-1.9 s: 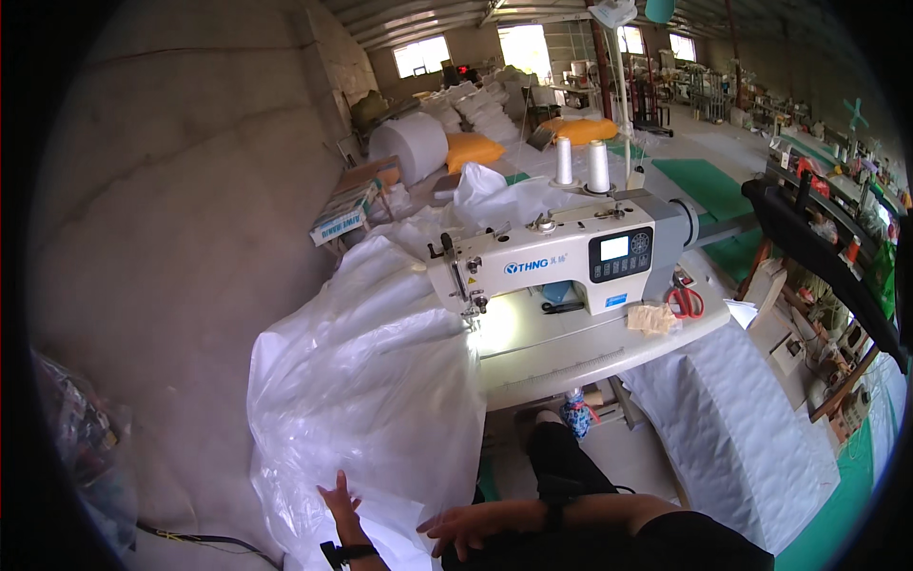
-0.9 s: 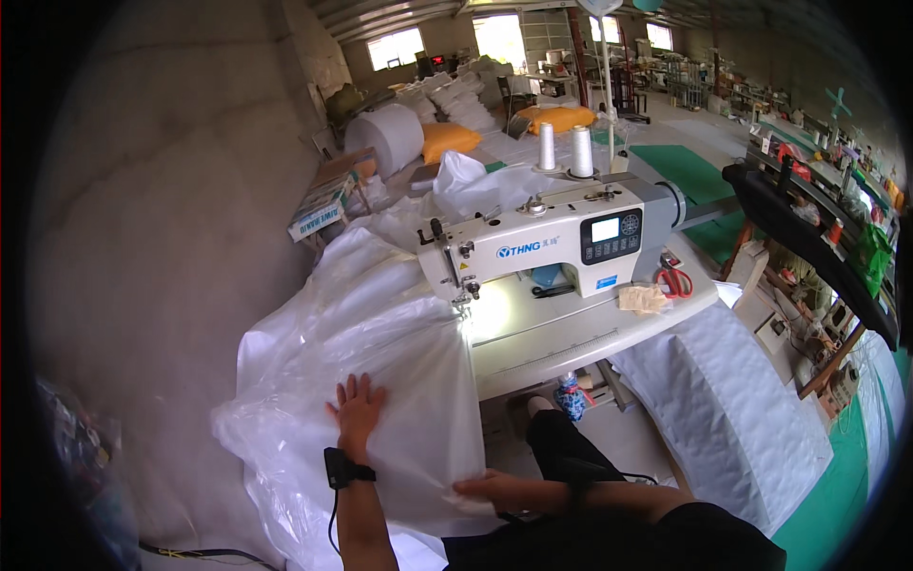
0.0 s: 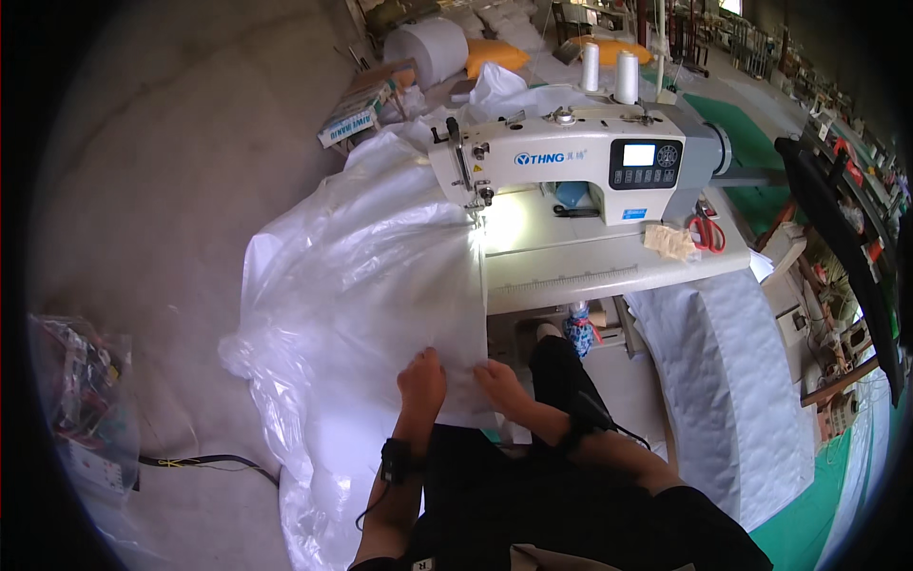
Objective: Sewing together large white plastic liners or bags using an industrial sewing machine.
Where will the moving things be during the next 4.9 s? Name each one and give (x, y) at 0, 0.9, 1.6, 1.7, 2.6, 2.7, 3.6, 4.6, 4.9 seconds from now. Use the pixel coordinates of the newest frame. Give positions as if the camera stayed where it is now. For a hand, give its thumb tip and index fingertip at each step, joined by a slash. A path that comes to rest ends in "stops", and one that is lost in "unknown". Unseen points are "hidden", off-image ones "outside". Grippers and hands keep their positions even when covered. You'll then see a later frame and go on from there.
translucent plastic liner: (364, 314) (367, 296) (363, 274) (364, 270) (353, 297) (346, 293) (337, 320) (362, 308) (363, 289)
left hand: (443, 365)/(438, 363) (379, 334)/(364, 318) (381, 276)/(367, 262) (380, 262)/(366, 250) (420, 329)/(439, 320) (401, 312)/(421, 294) (327, 433)/(315, 422) (449, 366)/(443, 339) (455, 356)/(458, 344)
right hand: (475, 370)/(468, 370) (486, 328)/(491, 295) (482, 262)/(486, 260) (480, 257)/(485, 253) (493, 326)/(506, 337) (497, 319)/(512, 331) (592, 474)/(562, 460) (480, 340)/(472, 337) (488, 341)/(474, 340)

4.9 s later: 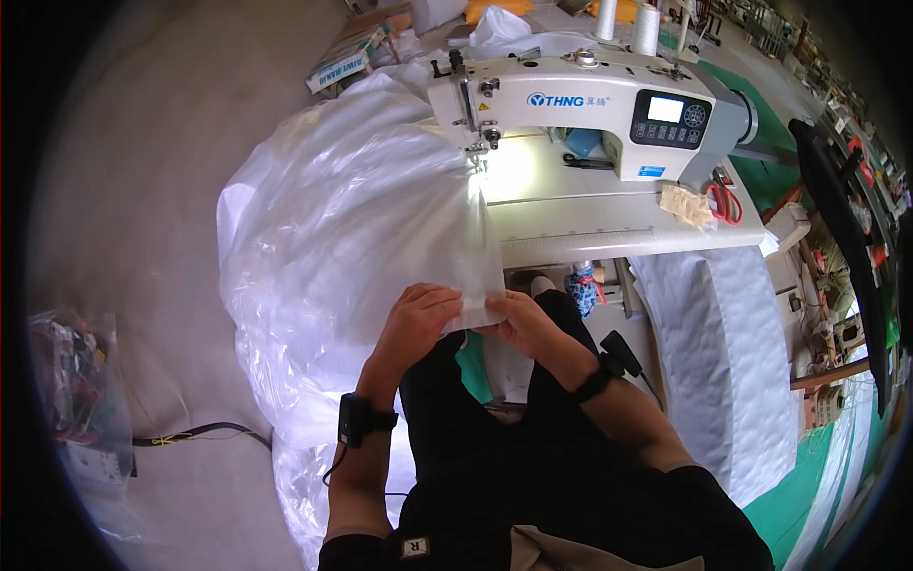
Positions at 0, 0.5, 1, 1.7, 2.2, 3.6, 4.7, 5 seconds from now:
translucent plastic liner: (349, 243) (349, 246) (340, 233) (328, 254) (336, 240) (368, 245) (346, 215) (352, 236)
left hand: (452, 317)/(456, 304) (400, 228)/(406, 235) (428, 240)/(428, 231) (405, 293)/(394, 285) (295, 288)/(303, 264) (440, 283)/(432, 293) (402, 239)/(403, 230) (471, 325)/(477, 312)
right hand: (488, 300)/(472, 297) (481, 306)/(473, 310) (447, 267)/(443, 267) (428, 287)/(427, 290) (460, 265)/(457, 262) (481, 316)/(463, 298) stops

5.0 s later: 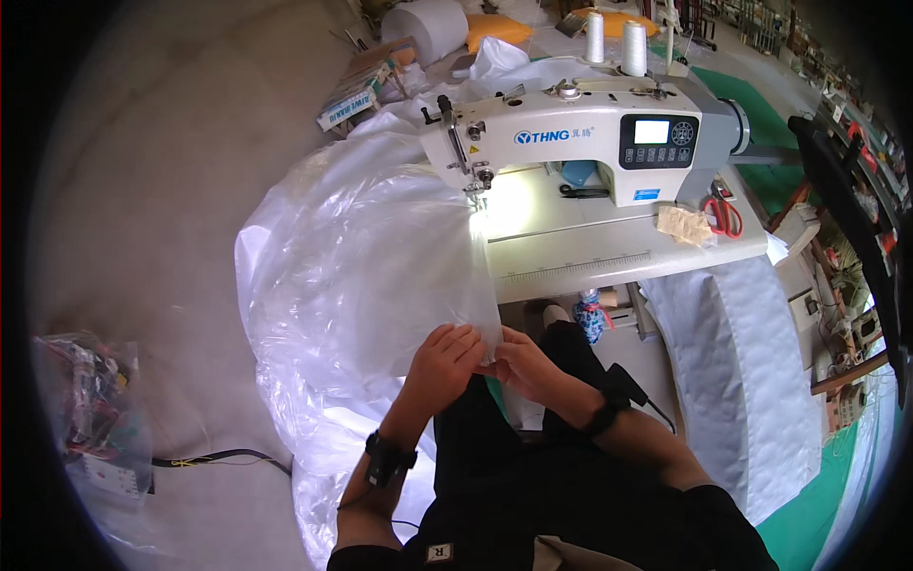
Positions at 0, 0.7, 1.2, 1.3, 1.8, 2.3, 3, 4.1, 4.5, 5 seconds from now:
translucent plastic liner: (359, 278) (357, 281) (355, 268) (354, 265) (344, 236) (337, 216) (331, 264) (392, 329) (388, 334) (328, 355)
left hand: (474, 358)/(479, 346) (450, 364)/(443, 342) (362, 348)/(367, 330) (361, 341)/(364, 321) (365, 295)/(367, 275) (366, 255)/(369, 243) (384, 317)/(382, 305) (305, 354)/(304, 352) (263, 370)/(260, 365) (212, 349)/(203, 340)
right hand: (488, 348)/(472, 330) (501, 336)/(500, 321) (503, 332)/(503, 304) (503, 321)/(503, 296) (496, 272)/(493, 249) (482, 238)/(492, 239) (446, 347)/(441, 352) (535, 363)/(529, 372) (522, 369)/(512, 377) (416, 362)/(408, 363)

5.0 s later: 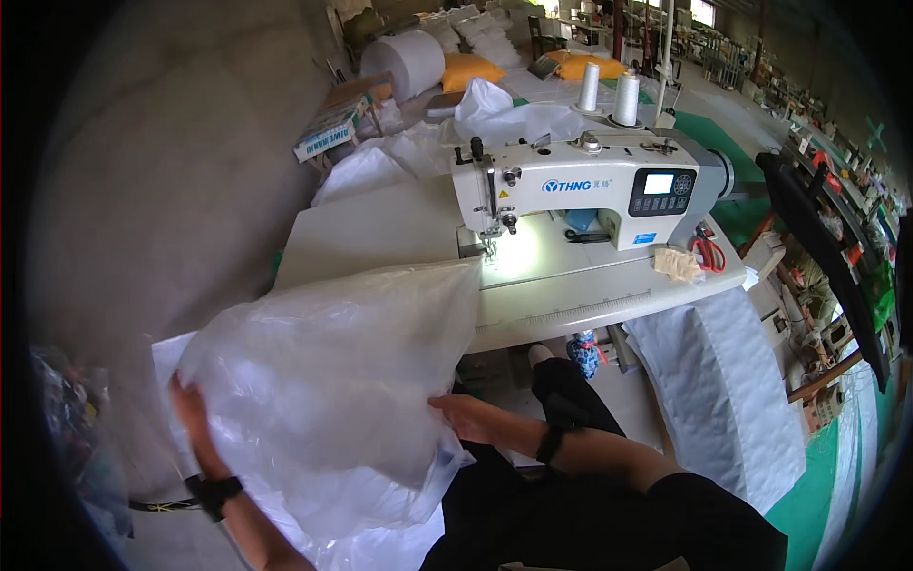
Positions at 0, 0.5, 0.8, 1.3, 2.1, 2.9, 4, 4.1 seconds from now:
translucent plastic liner: (328, 400) (373, 376) (367, 394) (349, 400) (381, 390) (379, 397) hidden hidden
large white woven plastic bag: (720, 385) (720, 385) (720, 385) (720, 385) (720, 385) (720, 385) (745, 405) (745, 404)
left hand: (193, 388)/(182, 377) (326, 319)/(314, 303) (327, 358)/(322, 336) (273, 451)/(277, 445) (360, 310)/(347, 289) (445, 427)/(445, 426) (455, 277)/(446, 255) (458, 279)/(447, 257)
right hand: (430, 405)/(418, 407) (484, 411)/(471, 416) (433, 462)/(419, 452) (459, 441)/(454, 426) (489, 485)/(476, 485) (478, 433)/(468, 434) (762, 498)/(759, 503) (762, 497)/(759, 502)

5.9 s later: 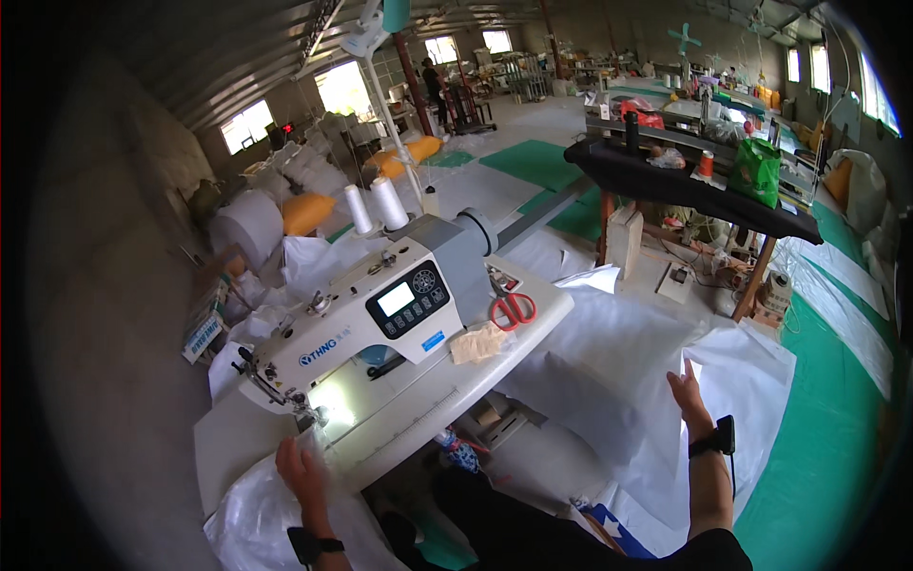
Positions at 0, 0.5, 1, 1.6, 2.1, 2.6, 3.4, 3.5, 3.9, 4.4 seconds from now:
white woven plastic sheet: (635, 371) (607, 400) (589, 407) (580, 411) (581, 414) (393, 445) (223, 432) (234, 434) (247, 427) (242, 430)
large white woven plastic bag: (649, 385) (629, 422) (619, 429) (610, 433) (611, 437) (654, 404) (637, 390) (636, 386) stops
left hand: (308, 450)/(299, 439) (528, 476)/(527, 459) (506, 480)/(507, 470) (507, 492)/(503, 484) (508, 493)/(498, 479) (246, 476)/(229, 453) (272, 508)/(261, 495) (272, 509)/(261, 496) (273, 512)/(260, 500) (271, 522)/(257, 511)
right hand: (669, 378)/(683, 359) (534, 508)/(525, 495) (648, 439)/(655, 417) (636, 463)/(636, 460) (658, 435)/(659, 437) (754, 393)/(755, 400) (661, 420)/(681, 398) (662, 414)/(678, 398) (706, 367)/(716, 353) (636, 411)/(654, 386)

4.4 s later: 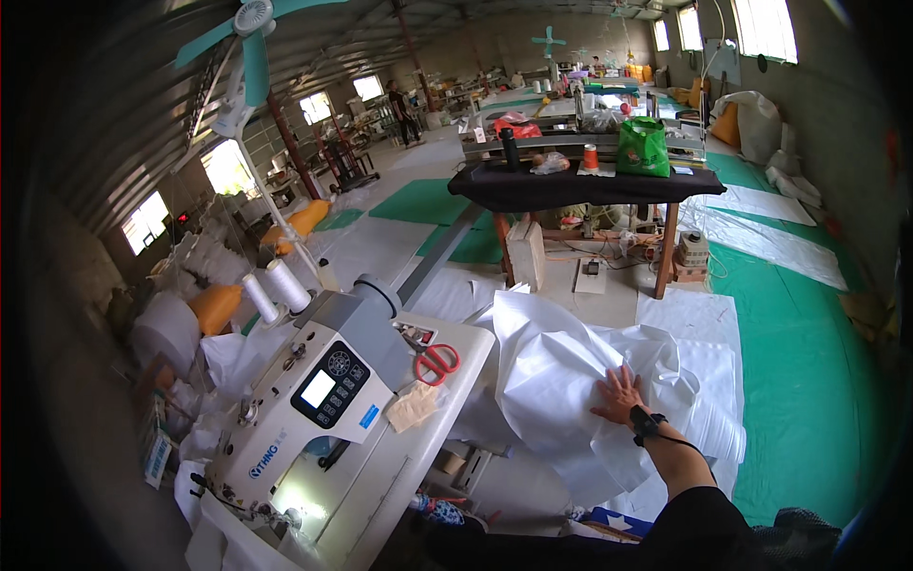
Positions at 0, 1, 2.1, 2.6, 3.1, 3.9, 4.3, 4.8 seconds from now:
white woven plastic sheet: (228, 550) (232, 555) outside outside outside outside outside outside
left hand: outside outside outside outside outside (286, 551)/(268, 539) outside (233, 565)/(223, 561)

